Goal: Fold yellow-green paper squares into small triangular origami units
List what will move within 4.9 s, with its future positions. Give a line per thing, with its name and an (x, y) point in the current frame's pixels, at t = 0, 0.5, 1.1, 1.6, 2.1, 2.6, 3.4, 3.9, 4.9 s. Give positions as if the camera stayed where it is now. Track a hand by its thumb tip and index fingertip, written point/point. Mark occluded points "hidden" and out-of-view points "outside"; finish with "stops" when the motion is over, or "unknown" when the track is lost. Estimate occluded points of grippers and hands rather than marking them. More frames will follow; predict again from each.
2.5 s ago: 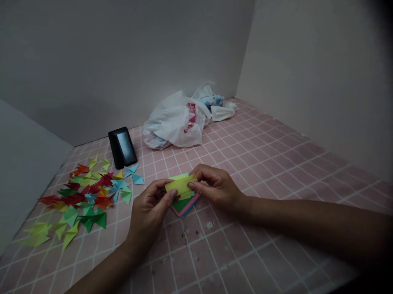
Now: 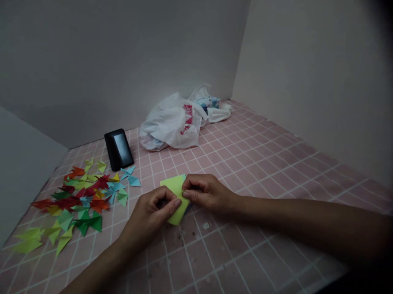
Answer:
yellow-green origami paper: (179, 208) (179, 208) (184, 206) (185, 208) (179, 190) (180, 193) (183, 202) (184, 201) (180, 200)
left hand: (181, 199)/(176, 210) (180, 197)/(172, 208) (179, 193)/(173, 206) (184, 200)/(180, 207) (171, 190)/(169, 193) (172, 192)/(172, 196) (178, 194)/(176, 201) (183, 197)/(179, 202) (178, 194)/(177, 203)
right hand: (183, 196)/(187, 198) (180, 192)/(192, 196) (177, 194)/(189, 200) (179, 193)/(187, 193) (181, 190)/(187, 186) (183, 192)/(180, 190) (181, 199)/(182, 205) (183, 194)/(190, 204) (178, 198)/(184, 202)

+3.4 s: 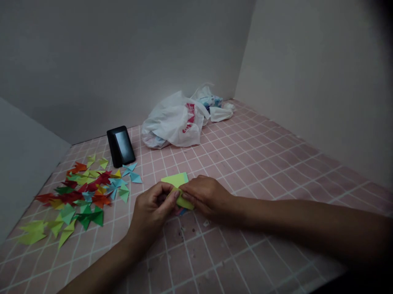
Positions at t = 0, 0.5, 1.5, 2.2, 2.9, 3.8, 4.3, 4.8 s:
yellow-green origami paper: (184, 199) (185, 198) (181, 197) (184, 202) (178, 198) (176, 197) (179, 198) (180, 199)
right hand: (182, 196)/(183, 202) (184, 192)/(191, 202) (179, 195)/(185, 199) (184, 187)/(189, 194) (182, 183)/(187, 188) (175, 205)/(183, 207) (181, 186)/(186, 186) (182, 187)/(186, 186)

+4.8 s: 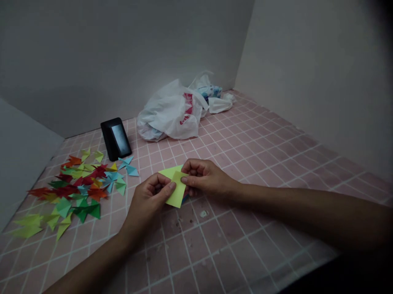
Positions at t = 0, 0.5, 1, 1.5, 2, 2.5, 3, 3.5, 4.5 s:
left hand: (178, 182)/(172, 189) (175, 184)/(169, 180) (175, 186)/(170, 181) (173, 185)/(170, 181) (178, 180)/(177, 187) (178, 181)/(174, 182) (181, 184)/(182, 185) (178, 182)/(180, 186) (177, 181)/(172, 188)
right hand: (179, 179)/(183, 178) (183, 180)/(181, 176) (182, 182)/(180, 177) (185, 184)/(181, 185) (188, 186)/(180, 189) (185, 182)/(184, 178) (183, 181)/(180, 181) (189, 184)/(183, 187) (184, 179)/(182, 173)

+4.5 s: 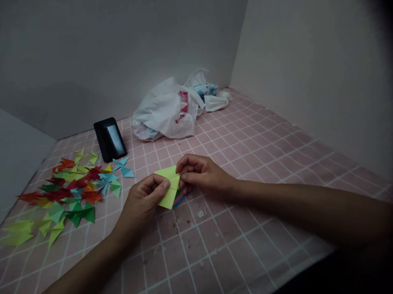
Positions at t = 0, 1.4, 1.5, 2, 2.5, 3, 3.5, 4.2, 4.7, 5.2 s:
yellow-green origami paper: (170, 193) (171, 193) (170, 191) (170, 195) (172, 199) (172, 201) (175, 202) (176, 199) (176, 189) (174, 182)
left hand: (173, 181)/(168, 188) (174, 181)/(170, 190) (173, 181)/(168, 189) (174, 182)/(173, 189) (176, 183)/(174, 193) (177, 184)/(174, 194) (179, 186)/(178, 197) (176, 186)/(174, 197) (168, 182)/(169, 179) (173, 185)/(167, 191)
right hand: (180, 179)/(178, 173) (178, 175)/(184, 183) (178, 174)/(182, 182) (178, 181)/(181, 183) (178, 186)/(182, 188) (176, 182)/(180, 188) (176, 184)/(186, 191) (174, 186)/(183, 192) (176, 175)/(184, 183) (176, 167)/(184, 179)

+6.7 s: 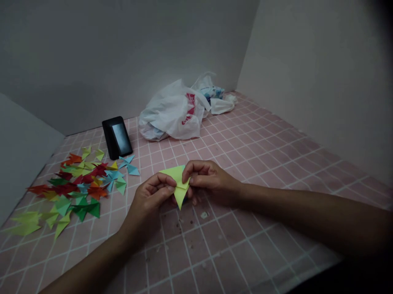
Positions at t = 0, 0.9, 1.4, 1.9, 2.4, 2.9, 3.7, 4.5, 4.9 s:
left hand: (177, 187)/(174, 186) (175, 180)/(175, 176) (182, 188)/(177, 176) (184, 186)/(180, 188) (180, 180)/(177, 188) (180, 180)/(176, 188) (181, 185)/(175, 193) stops
right hand: (187, 184)/(185, 182) (186, 180)/(188, 181) (181, 183)/(187, 189) (180, 184)/(189, 192) (179, 175)/(190, 187) (180, 177)/(190, 186) (177, 187)/(191, 192) (178, 185)/(187, 190) (178, 183)/(186, 188)

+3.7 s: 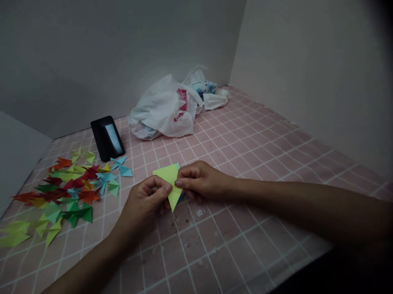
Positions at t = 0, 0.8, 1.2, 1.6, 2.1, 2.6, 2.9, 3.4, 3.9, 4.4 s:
yellow-green origami paper: (174, 194) (177, 189) (178, 194) (170, 182) (174, 187) (174, 197) (175, 198) (174, 202) (175, 196) (176, 190)
left hand: (174, 185)/(168, 193) (173, 183)/(169, 192) (175, 184)/(171, 192) (170, 181)/(166, 187) (173, 181)/(171, 186) (175, 183)/(173, 190) stops
right hand: (170, 187)/(184, 191) (171, 185)/(180, 189) (170, 183)/(179, 188) (178, 161)/(180, 171) (176, 179)/(178, 181) (173, 187)/(178, 190) (172, 188)/(178, 191) (172, 184)/(178, 194) (174, 178)/(182, 188) (177, 176)/(184, 186)

